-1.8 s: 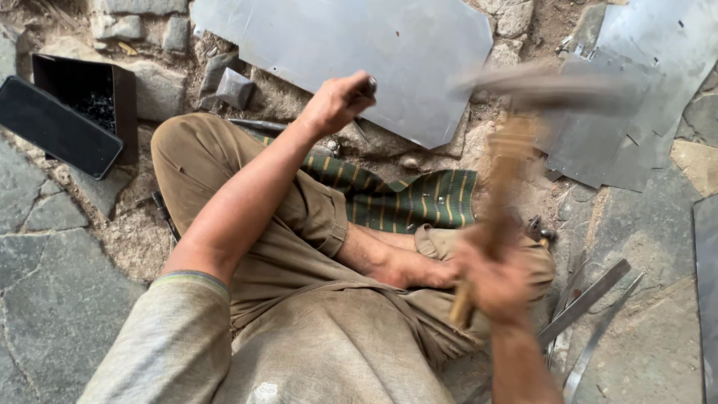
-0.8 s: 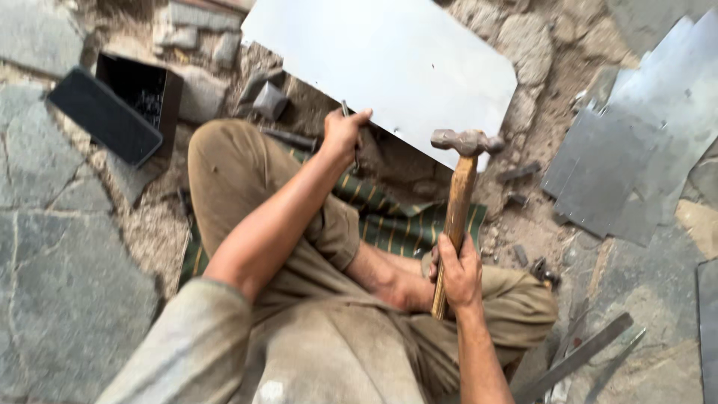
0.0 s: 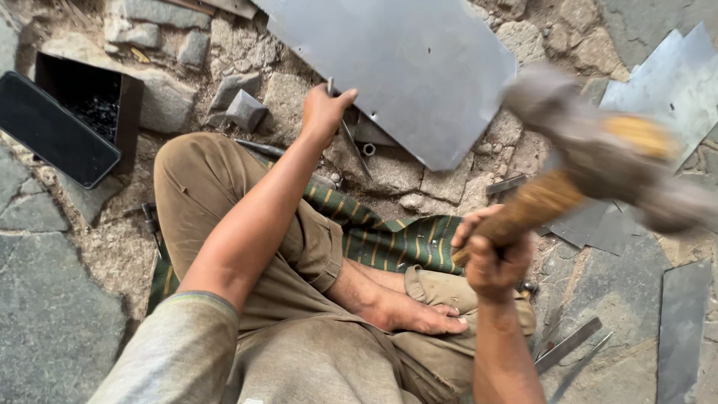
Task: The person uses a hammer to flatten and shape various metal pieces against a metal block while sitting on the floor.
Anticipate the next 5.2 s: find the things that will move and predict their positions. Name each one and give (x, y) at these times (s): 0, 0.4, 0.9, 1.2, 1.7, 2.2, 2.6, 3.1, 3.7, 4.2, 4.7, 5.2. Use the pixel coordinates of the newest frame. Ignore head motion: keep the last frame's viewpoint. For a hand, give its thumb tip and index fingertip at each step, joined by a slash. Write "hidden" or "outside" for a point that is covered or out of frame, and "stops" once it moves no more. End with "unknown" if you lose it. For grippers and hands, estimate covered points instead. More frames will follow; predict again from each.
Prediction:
ball-peen hammer with wooden handle: (555, 185) (408, 135) (383, 122) (380, 120) (438, 129) (386, 133) (395, 126) (441, 278) (480, 313) (480, 313) (480, 313) (444, 264)
large metal sheet with cut corners: (398, 62) (400, 77) (402, 75) (404, 79) (390, 71) (411, 72) (414, 73) (407, 75) (407, 75) (408, 79) (402, 89) (401, 95)
steel punch: (331, 92) (335, 93) (337, 91) (337, 91) (326, 74) (348, 80) (351, 76) (360, 152) (356, 149) (331, 89) (329, 100) (350, 116)
small metal ring die: (368, 149) (368, 149) (368, 149) (368, 149) (368, 149) hidden hidden hidden (365, 159) (357, 166) stops
left hand: (355, 95)/(343, 101) (355, 97)/(330, 96) (356, 92)/(332, 92) (356, 94)/(334, 97) (341, 71)/(315, 70) (368, 91)/(348, 91) (371, 88)/(348, 83) (364, 168)/(354, 155) (360, 167)/(358, 147) (354, 98)/(349, 101) (348, 114)/(340, 114) (355, 104)/(346, 102)
right hand: (481, 236)/(486, 214) (424, 196)/(425, 187) (406, 181)/(411, 191) (404, 184)/(412, 198) (445, 197)/(443, 198) (406, 186)/(416, 193) (407, 185)/(418, 190) (435, 253)/(421, 271) (416, 213)/(424, 208) (417, 148)/(414, 155) (401, 162)/(401, 171) (414, 243)/(427, 237)

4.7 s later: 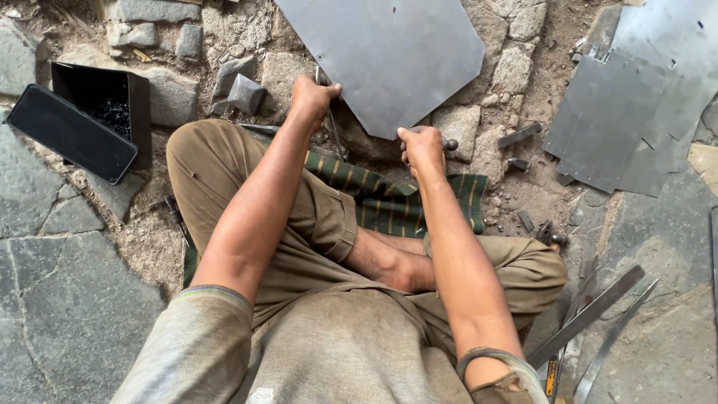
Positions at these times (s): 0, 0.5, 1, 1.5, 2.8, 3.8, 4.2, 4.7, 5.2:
ball-peen hammer with wooden handle: (449, 146) (437, 212) (484, 196) (440, 174) (394, 145) (387, 263) (387, 263) (387, 263) (402, 265)
large metal sheet with cut corners: (387, 50) (381, 55) (381, 55) (381, 55) (388, 32) outside (382, 52) (376, 56) (380, 63)
steel punch: (319, 76) (341, 88) (358, 96) (365, 100) (332, 68) (297, 105) (276, 82) (275, 83) (345, 101)
left hand: (340, 88)/(332, 89) (343, 75)/(334, 75) (366, 94)/(359, 87) (373, 108)/(375, 102) (352, 75)/(326, 65) (315, 105)/(304, 107) (298, 83)/(291, 81) (296, 88)/(288, 88) (348, 85)/(342, 85)
right hand: (399, 130)/(401, 138) (422, 211)/(437, 203) (457, 241)/(466, 218) (437, 195)/(436, 204) (404, 180)/(417, 182) (445, 60)/(444, 66) (427, 140)/(426, 145) (415, 136)/(414, 140) (404, 251)/(420, 237)

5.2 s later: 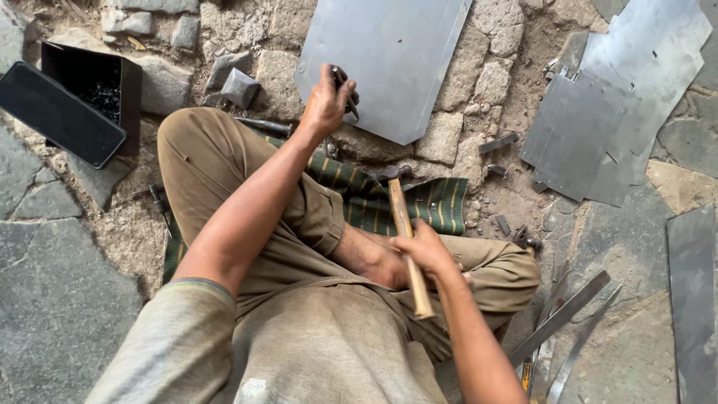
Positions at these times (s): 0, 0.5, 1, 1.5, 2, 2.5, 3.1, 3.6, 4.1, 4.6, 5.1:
ball-peen hammer with wooden handle: (405, 233) (618, 206) (469, 154) (468, 148) (390, 125) (384, 126) (383, 135) (407, 158) (422, 228) stops
large metal sheet with cut corners: (379, 56) (379, 56) (379, 56) (388, 52) (391, 42) (387, 43) (358, 32) (358, 13) outside (409, 28) (432, 55)
steel punch: (346, 94) (373, 100) (374, 93) (301, 79) (314, 75) (310, 70) (309, 76) (315, 76) (263, 80) (280, 92) (318, 89)
left hand: (349, 79)/(343, 79) (378, 112)/(378, 107) (375, 106)/(374, 106) (326, 82)/(316, 83) (338, 79)/(311, 80) (335, 79)/(309, 76) (333, 87)/(305, 82) (333, 85)/(304, 75) (280, 72)/(283, 89) (309, 99)/(305, 98) (331, 102)/(322, 101)
right hand: (394, 241)/(409, 230) (527, 262)/(553, 226) (443, 210)/(441, 211) (454, 212)/(439, 201) (411, 170)/(410, 178) (397, 167)/(400, 172) (403, 170)/(408, 180) (415, 188)/(421, 195) (434, 123)/(416, 134) (424, 106)/(427, 103) (439, 121)/(437, 123)

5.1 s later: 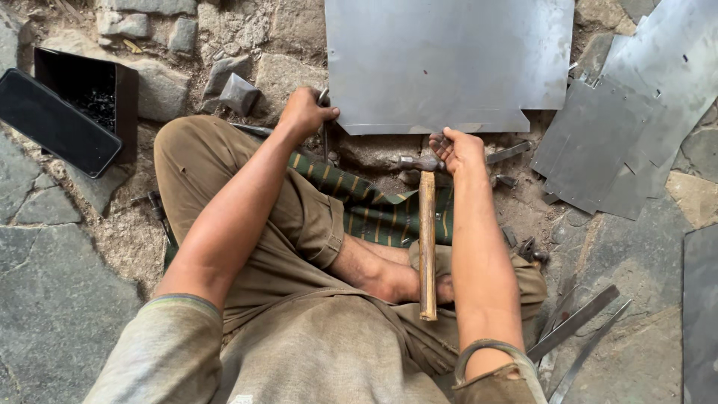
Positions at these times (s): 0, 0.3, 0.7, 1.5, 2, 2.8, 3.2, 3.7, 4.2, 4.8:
ball-peen hammer with wooden handle: (427, 236) (427, 236) (421, 233) (416, 178) (436, 193) (419, 180) (432, 253) stops
large metal sheet with cut corners: (443, 62) (443, 65) (443, 65) (443, 65) (451, 51) (450, 52) (398, 82) stops
steel punch: (323, 98) (317, 96) (352, 98) (377, 107) (329, 84) (333, 82) (253, 68) (253, 62) (253, 62) (247, 57)
left hand: (337, 111)/(328, 110) (327, 100)/(322, 96) (355, 86)/(346, 87) (379, 113)/(372, 110) (348, 96)/(334, 95) (348, 97)/(339, 90) (271, 84)/(260, 85) (270, 76)/(259, 71) (271, 76)/(262, 71) (264, 72)/(256, 67)
right hand: (450, 128)/(447, 130) (455, 139)/(458, 142) (414, 221)/(404, 222) (421, 209)/(424, 228) (431, 214)/(423, 217) (426, 203)/(420, 215) (437, 230)/(422, 253) (432, 230)/(419, 252) stops

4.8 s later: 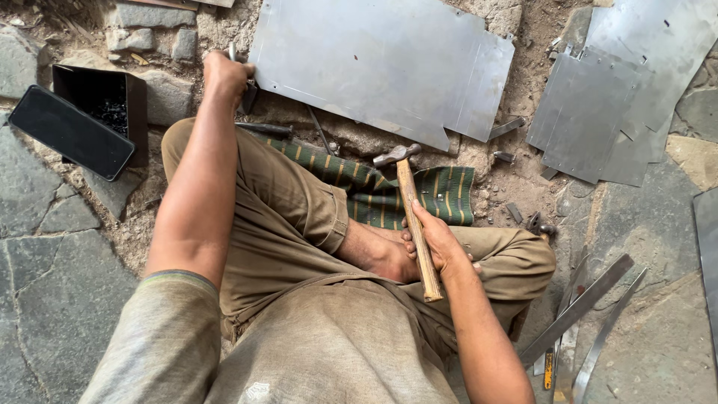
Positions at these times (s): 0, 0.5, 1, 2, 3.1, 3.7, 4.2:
ball-peen hammer with wooden handle: (414, 219) (433, 199) (604, 265) (474, 190) (388, 101) (426, 178) (439, 214)
large metal sheet with cut corners: (377, 61) (374, 55) (374, 55) (396, 34) (357, 10) (345, 22) (359, 34)
steel punch: (232, 55) (347, 85) (368, 93) (323, 80) (304, 72) (256, 62) (290, 70)
left hand: (249, 67)/(241, 64) (356, 78)/(346, 77) (373, 102)/(363, 96) (352, 77)/(345, 91) (328, 61)/(311, 78) (284, 46)/(277, 58) (315, 70)/(310, 78)
right hand: (415, 201)/(407, 224) (438, 210)/(422, 224) (561, 247)/(542, 192) (477, 210)/(456, 218) (394, 125)/(401, 137) (430, 182)/(418, 203) (446, 205)/(429, 223)

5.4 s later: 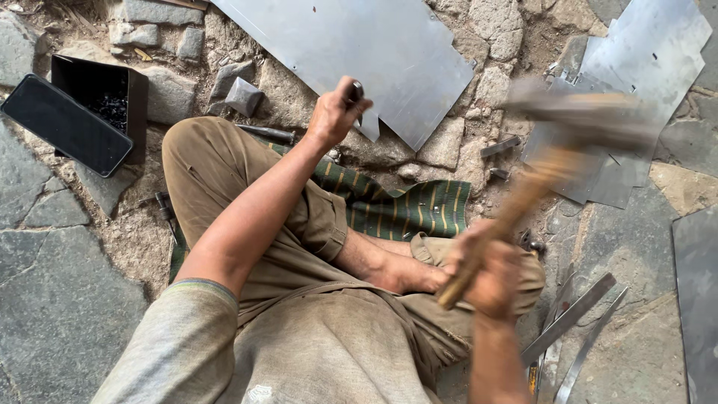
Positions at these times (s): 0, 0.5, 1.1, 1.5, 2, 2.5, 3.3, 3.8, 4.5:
ball-peen hammer with wooden handle: (533, 185) (417, 189) (490, 178) (441, 185) (435, 196) (601, 212) (401, 125) (390, 121) (397, 119)
large metal sheet with cut corners: (359, 54) (359, 54) (359, 54) (359, 54) (359, 54) (367, 38) (358, 39) (354, 43) (364, 43)
steel punch: (356, 99) (360, 113) (370, 110) (362, 99) (290, 103) (338, 117) (336, 115) (324, 116) (325, 94)
left hand: (370, 99)/(356, 94) (375, 117)/(370, 111) (381, 121)/(373, 115) (372, 104)/(370, 97) (310, 102)/(298, 94) (347, 82)/(322, 85) (343, 78)/(319, 79) (331, 76)/(306, 76) (330, 59)/(301, 56)
right hand: (503, 244)/(474, 231) (420, 205)/(418, 217) (460, 233)/(450, 218) (443, 209)/(433, 216) (433, 217)/(424, 226) (520, 227)/(505, 187) (405, 162)/(407, 169) (402, 153)/(408, 163) (410, 150)/(413, 166)

